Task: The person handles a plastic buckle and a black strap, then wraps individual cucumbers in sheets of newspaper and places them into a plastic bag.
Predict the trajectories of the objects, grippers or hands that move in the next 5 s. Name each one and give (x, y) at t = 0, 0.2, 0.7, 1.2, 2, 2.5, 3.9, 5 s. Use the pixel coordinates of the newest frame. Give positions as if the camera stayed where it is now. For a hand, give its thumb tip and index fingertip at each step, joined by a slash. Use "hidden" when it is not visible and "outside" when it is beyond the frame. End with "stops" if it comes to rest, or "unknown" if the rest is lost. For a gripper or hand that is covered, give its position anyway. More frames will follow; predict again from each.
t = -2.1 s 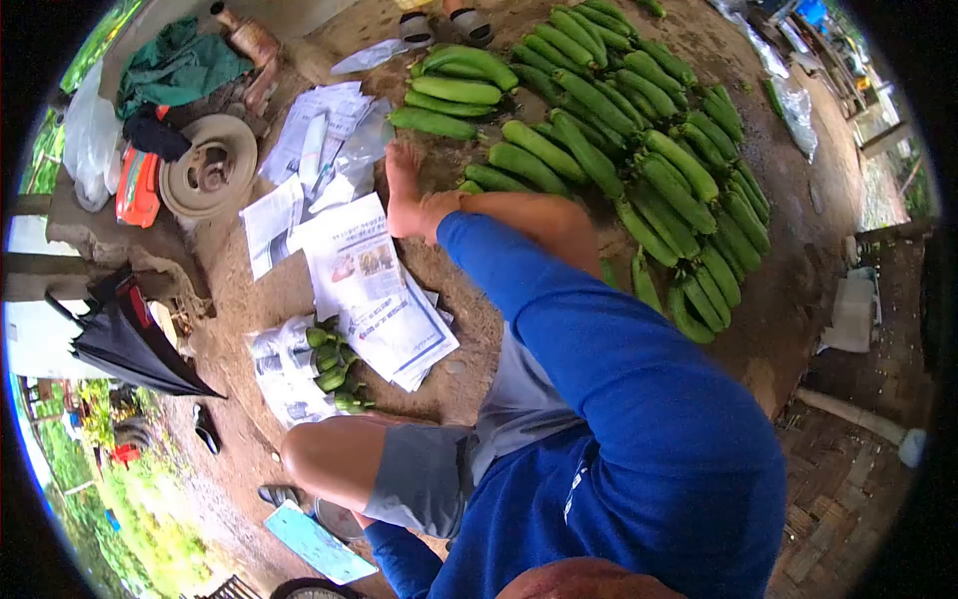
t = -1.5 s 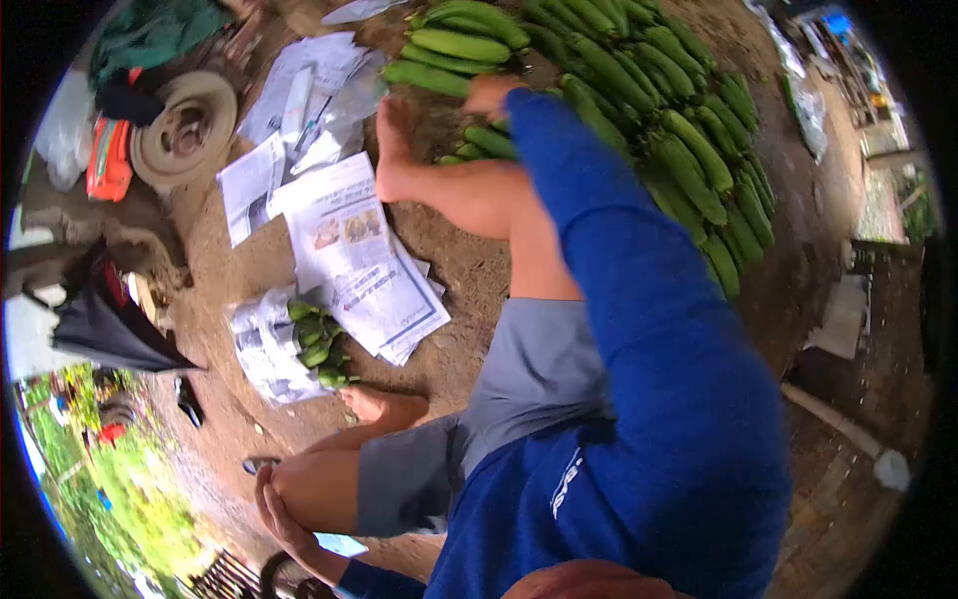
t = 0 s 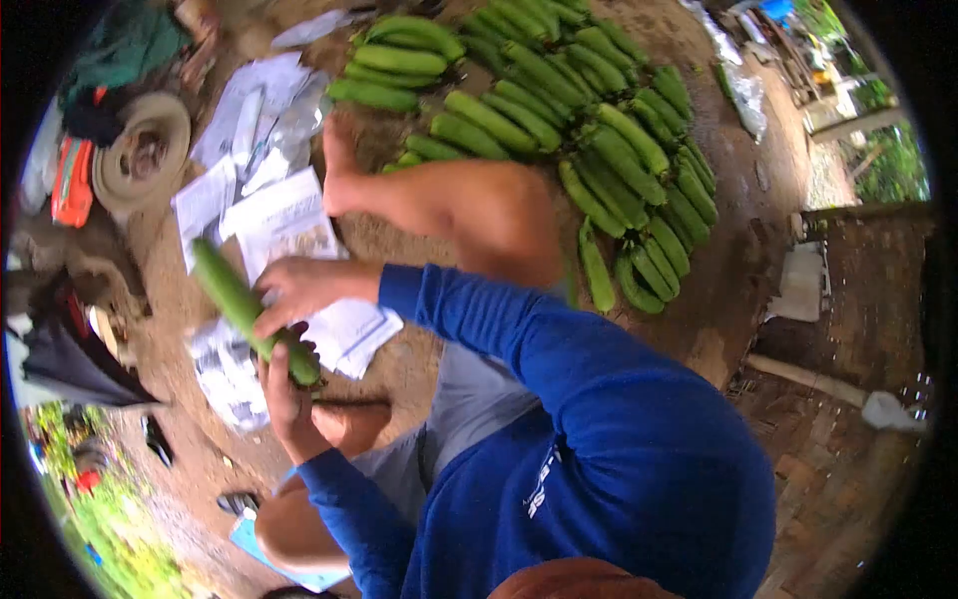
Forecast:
green cucumber: (251, 310) (296, 305) (305, 323) (327, 322) (306, 316) (301, 324) (359, 295) (324, 325)
newspaper sheet with food photos: (284, 228) (284, 228) (284, 228) (282, 244) (294, 272) (280, 252) (190, 188) (199, 190)
left hand: (278, 344)/(276, 321) (309, 349)/(295, 340) (302, 349)/(297, 353) (324, 346)/(316, 352) (304, 346)/(296, 351) (304, 341)/(293, 344) (334, 329)/(324, 331) (327, 348)/(316, 355)
right hand: (267, 336)/(267, 306) (338, 268)/(347, 265) (367, 336)/(348, 328) (314, 288)/(306, 278) (329, 269)/(333, 267) (311, 255)/(314, 252) (183, 152)/(185, 150) (359, 311)/(346, 272)

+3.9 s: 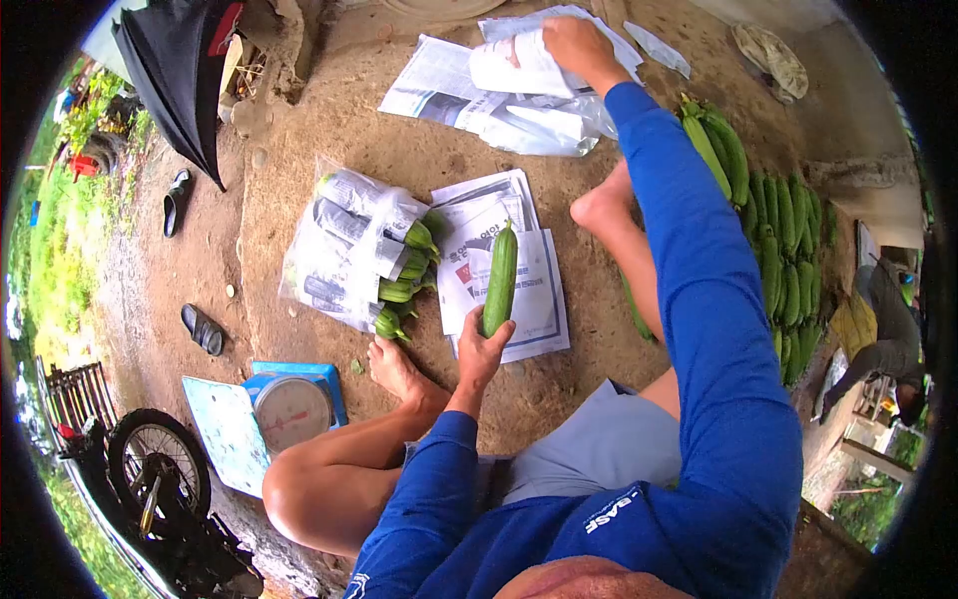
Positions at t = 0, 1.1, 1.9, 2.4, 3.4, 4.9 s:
green cucumber: (500, 282) (464, 294) (506, 297) (503, 295) (523, 289) (560, 387)
newspaper sheet with blue border: (524, 297) (508, 311) (516, 325) (522, 320) (516, 318) (553, 403)
left hand: (511, 324)/(488, 309) (482, 329)/(456, 318) (494, 338)/(476, 307) (490, 335)/(476, 303) (496, 297)/(490, 300) (511, 408)/(531, 359)
right hand: (549, 30)/(544, 28) (525, 317)/(546, 278) (541, 316)/(558, 294) (552, 324)/(563, 317) (552, 278)/(556, 267) (551, 404)/(559, 388)

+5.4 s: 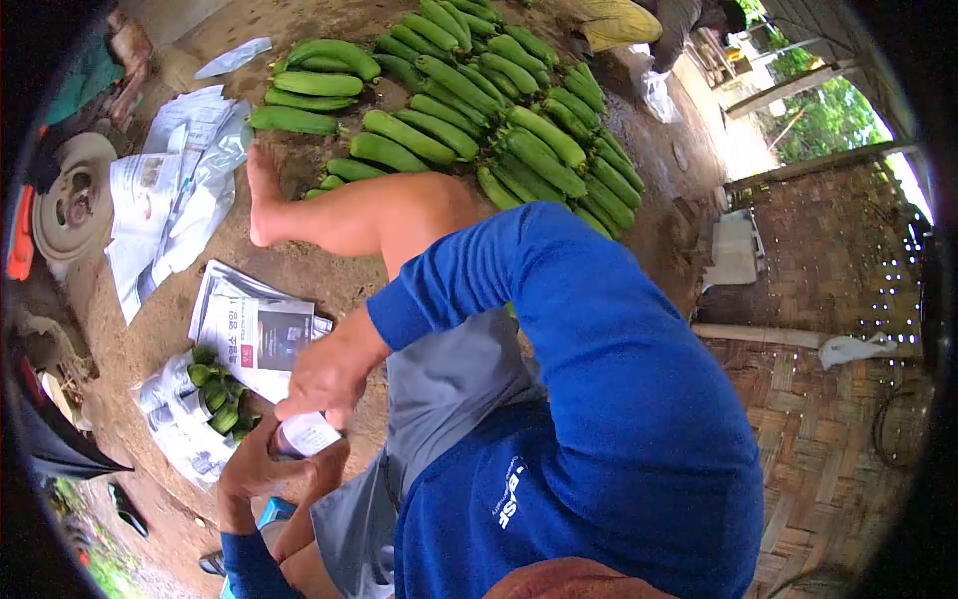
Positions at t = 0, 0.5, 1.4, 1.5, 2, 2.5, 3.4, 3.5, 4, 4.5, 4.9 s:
green cucumber: (304, 431) (243, 378) (179, 387) (172, 394) (192, 385) hidden hidden hidden hidden hidden hidden
thick green cucumber: (358, 171) (358, 171) (358, 171) (358, 171) (358, 171) (358, 171) (358, 171) (358, 171) (361, 178) (354, 89) (208, 234)
newspaper sheet with blue border: (308, 433) (243, 378) (179, 387) (172, 394) (175, 395) hidden hidden hidden hidden hidden hidden
left hand: (314, 469)/(299, 419) (194, 391)/(188, 381) (167, 389)/(164, 390) (165, 393)/(162, 394) (187, 418)/(175, 414) (206, 434)/(200, 434) (212, 450)/(201, 440) (215, 446)/(205, 434) (260, 390)/(245, 374) (280, 368)/(266, 353) (275, 292)/(220, 289)
right hand: (331, 421)/(294, 414) (280, 375)/(263, 358) (192, 395)/(179, 374) (182, 399)/(169, 378) (209, 383)/(205, 369) (389, 90)/(399, 85) (441, 175)/(442, 165) (438, 177)/(438, 168) (390, 195)/(399, 181) (372, 95)/(370, 94) (234, 291)/(228, 275)

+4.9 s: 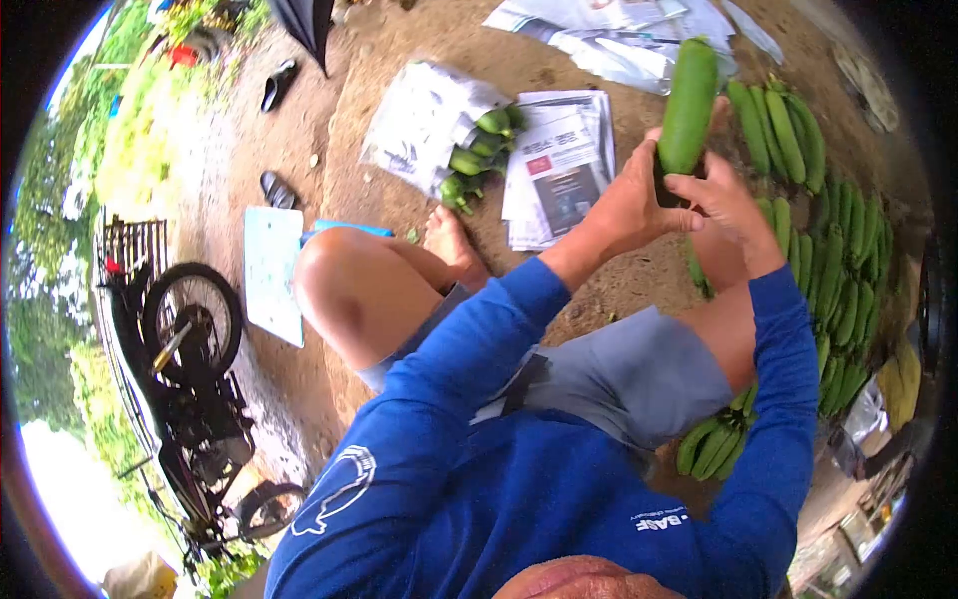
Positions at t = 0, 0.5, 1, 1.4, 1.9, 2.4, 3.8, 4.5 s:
thick green cucumber: (687, 111) (555, 164) (550, 172) (545, 187) (560, 185) (580, 177) (555, 179) (537, 182)
newspaper sheet with dark and red advert: (558, 192) (558, 192) (564, 202) (566, 200) (564, 205) (564, 204) (565, 173) (532, 179)
left hand: (692, 219)/(656, 146) (543, 215)/(528, 178) (532, 220)/(523, 187) (529, 232)/(520, 200) (534, 227)/(531, 190) (544, 200)/(550, 168) (558, 189)/(567, 171) (486, 150)/(499, 154)
right hand: (677, 171)/(672, 152) (581, 224)/(567, 203) (582, 216)/(579, 211) (582, 215)/(582, 211) (584, 217)/(587, 219) (578, 183)/(577, 185) (578, 183)/(588, 155) (553, 198)/(551, 206)

